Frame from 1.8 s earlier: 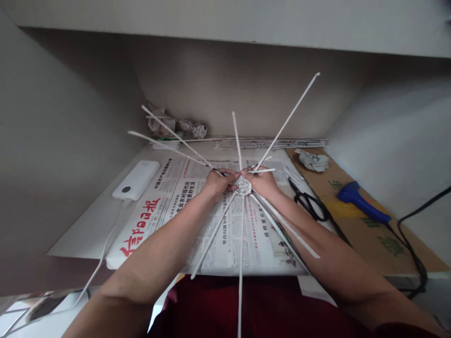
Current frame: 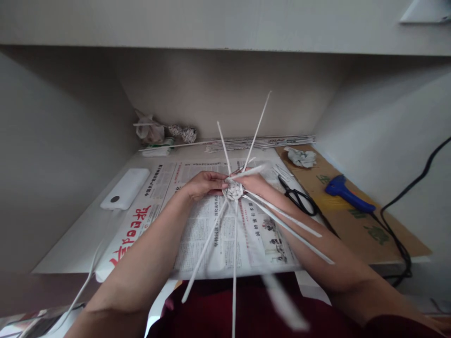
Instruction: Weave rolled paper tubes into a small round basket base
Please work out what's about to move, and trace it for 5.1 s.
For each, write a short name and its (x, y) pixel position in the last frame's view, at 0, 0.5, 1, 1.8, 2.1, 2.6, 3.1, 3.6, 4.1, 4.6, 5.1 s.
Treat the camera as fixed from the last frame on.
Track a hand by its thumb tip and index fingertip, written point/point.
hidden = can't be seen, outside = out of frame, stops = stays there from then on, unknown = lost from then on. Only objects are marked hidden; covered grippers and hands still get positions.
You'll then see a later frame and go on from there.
woven paper-tube basket base with spokes: (234, 191) (232, 191) (231, 191) (230, 192) (230, 193) (230, 190) (234, 188) (231, 194) (229, 191) (227, 184) (223, 175)
left hand: (229, 187)/(229, 180) (229, 183)/(227, 177) (230, 182)/(226, 175) (229, 182)/(231, 175) (230, 177)/(228, 175) (227, 175)/(224, 176) (225, 183)/(224, 174) (232, 186)/(228, 177) (228, 180)/(221, 179) (225, 176)/(218, 175) (219, 169)/(215, 168)

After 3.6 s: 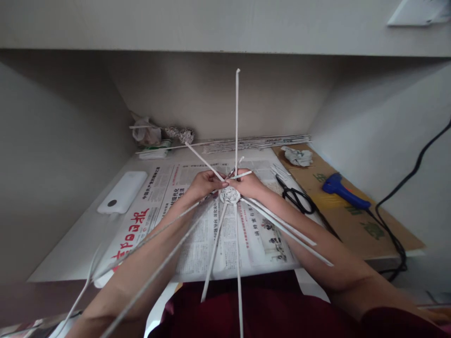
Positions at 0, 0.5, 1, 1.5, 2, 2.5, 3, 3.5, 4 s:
woven paper-tube basket base with spokes: (230, 194) (227, 191) (225, 185) (222, 176) (228, 183) stops
left hand: (231, 187)/(226, 178) (226, 181)/(220, 180) (223, 177)/(216, 176) (217, 171)/(213, 169) (225, 174)/(220, 173) (226, 176)/(222, 175) (226, 176)/(222, 175) (227, 176)/(224, 176) (223, 173)/(220, 174)
right hand: (226, 181)/(227, 181) (227, 169)/(232, 176) (229, 170)/(227, 171) (228, 175)/(223, 177) (224, 173)/(228, 174) stops

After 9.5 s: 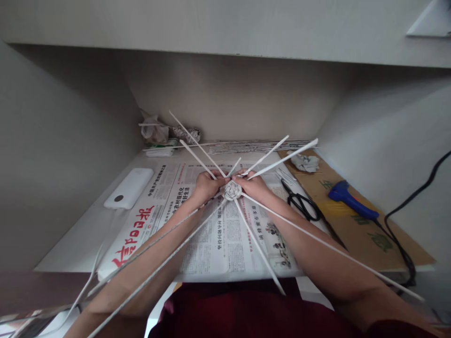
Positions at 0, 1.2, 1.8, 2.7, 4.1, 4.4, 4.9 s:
woven paper-tube basket base with spokes: (232, 191) (228, 178) (229, 179) (232, 187) stops
left hand: (233, 180)/(228, 175) (222, 171)/(218, 173) (223, 171)/(219, 173) (229, 176)/(226, 175) (229, 178)/(232, 178) (228, 179)/(233, 179) (230, 177)/(229, 178)
right hand: (232, 177)/(234, 177) (230, 186)/(228, 174) (228, 188)/(225, 176) (233, 179)/(233, 179) unknown

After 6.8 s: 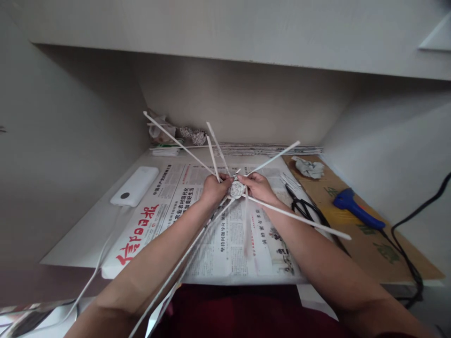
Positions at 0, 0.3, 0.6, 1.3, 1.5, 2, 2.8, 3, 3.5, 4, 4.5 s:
woven paper-tube basket base with spokes: (237, 190) (236, 187) (232, 186) (234, 189) (234, 189) (234, 191) (232, 186) (234, 191) (234, 190) (235, 199) (236, 201)
left hand: (234, 178)/(230, 180) (232, 178)/(229, 179) (229, 177)/(226, 177) (237, 179)/(232, 179) (238, 180)/(233, 178) (238, 181)/(233, 181) (236, 176)/(229, 177) (238, 178)/(233, 176) (237, 178)/(231, 175) (242, 189)/(238, 186) (243, 190)/(239, 188)
right hand: (236, 175)/(246, 180) (242, 169)/(244, 175) (245, 167)/(243, 172) (241, 177)/(238, 170) (241, 179)/(239, 176) (238, 177)/(239, 179) (245, 169)/(243, 173) (240, 174)/(239, 172) (249, 169)/(245, 169) (250, 182)/(248, 178) (250, 172)/(251, 179)

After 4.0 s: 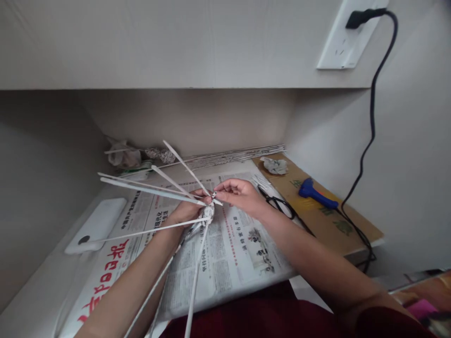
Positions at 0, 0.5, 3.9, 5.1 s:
woven paper-tube basket base with spokes: (208, 213) (209, 215) (197, 193) (208, 210)
blue hot glue gun: (313, 192) (313, 192) (313, 192) (263, 194)
left hand: (214, 202)/(211, 199) (215, 202)/(212, 200) (199, 187)/(195, 188) (216, 200)/(211, 199)
right hand: (217, 195)/(216, 191) (214, 186)/(219, 191) (286, 248)/(275, 237) (255, 204)/(251, 204)

